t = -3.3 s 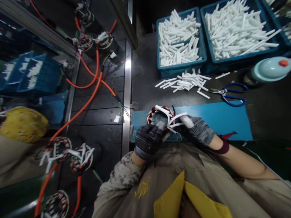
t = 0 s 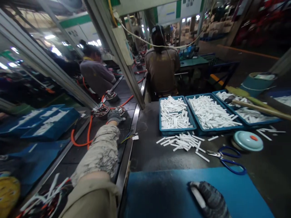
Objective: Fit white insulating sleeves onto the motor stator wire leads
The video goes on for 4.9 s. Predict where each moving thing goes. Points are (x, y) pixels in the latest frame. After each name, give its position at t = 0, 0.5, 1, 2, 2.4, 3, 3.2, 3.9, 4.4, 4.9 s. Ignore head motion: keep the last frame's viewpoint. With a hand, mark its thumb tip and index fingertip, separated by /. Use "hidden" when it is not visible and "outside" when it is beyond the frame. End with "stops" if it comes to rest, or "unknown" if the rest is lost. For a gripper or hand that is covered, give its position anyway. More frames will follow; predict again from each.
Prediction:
motor stator with orange cable: (119, 114) (130, 141) (154, 196) (174, 201) (173, 203) (176, 201) (172, 200) (165, 192) (165, 193) (168, 188)
right hand: (198, 191)/(188, 187) (194, 188)/(188, 183) (193, 186)/(191, 184) (179, 200)/(172, 194) (175, 202)/(169, 196) (195, 205)/(193, 192) outside (186, 209)/(179, 195) (172, 191)/(170, 182) (197, 166)/(195, 158)

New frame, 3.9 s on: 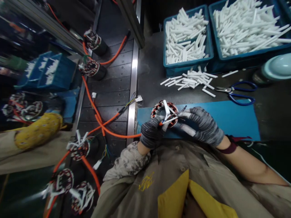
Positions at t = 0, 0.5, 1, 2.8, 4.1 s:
white insulating sleeve: (209, 93) (209, 93) hidden (172, 120) (175, 116)
left hand: (165, 121)/(163, 117) (164, 121)/(162, 116) (168, 121)/(165, 118) (168, 122)/(166, 119) (171, 119)/(166, 120)
right hand: (180, 124)/(177, 117) (170, 115)/(170, 112) (198, 96)/(198, 92) (163, 121)/(170, 121) (182, 119)/(179, 115)

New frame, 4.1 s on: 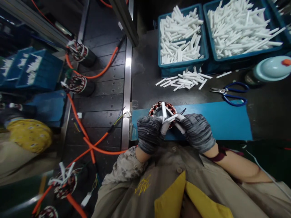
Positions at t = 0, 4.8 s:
motor stator with orange cable: (163, 116) (85, 156)
right hand: (178, 122)/(175, 117) (197, 120)/(195, 116)

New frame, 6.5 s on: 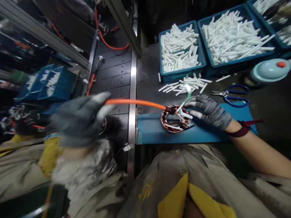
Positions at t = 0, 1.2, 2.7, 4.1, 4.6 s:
motor stator with orange cable: (175, 119) (178, 122) (180, 123) (172, 111) (173, 111)
right hand: (191, 110)/(184, 107) (176, 120)/(174, 118) (191, 121)/(189, 116) (188, 108)/(180, 108) (191, 110)/(188, 112)

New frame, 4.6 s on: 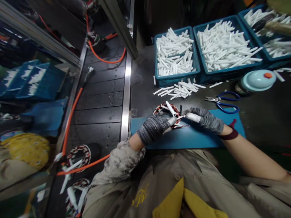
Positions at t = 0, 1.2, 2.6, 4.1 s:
white insulating sleeve: hidden (180, 116) (185, 114) (186, 114)
white insulating sleeve: hidden hidden (186, 90) (184, 125)
left hand: (170, 126)/(175, 119) (170, 127)/(174, 117) (173, 129)/(177, 122) (172, 131)/(169, 122)
right hand: (185, 116)/(182, 117) (184, 107)/(177, 109) (187, 90)/(187, 88) (204, 115)/(196, 120)

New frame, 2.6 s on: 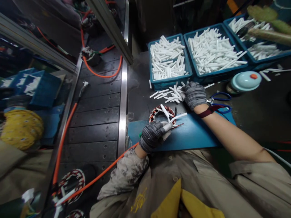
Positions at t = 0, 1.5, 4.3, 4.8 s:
motor stator with orange cable: (162, 119) (164, 119) hidden (36, 142)
white insulating sleeve: (181, 93) (180, 127) hidden hidden
left hand: (170, 131)/(173, 124) (170, 133)/(166, 124) unknown
right hand: (182, 93)/(182, 91) (198, 116)/(192, 122) (189, 127)/(185, 125) (188, 126)/(185, 125)

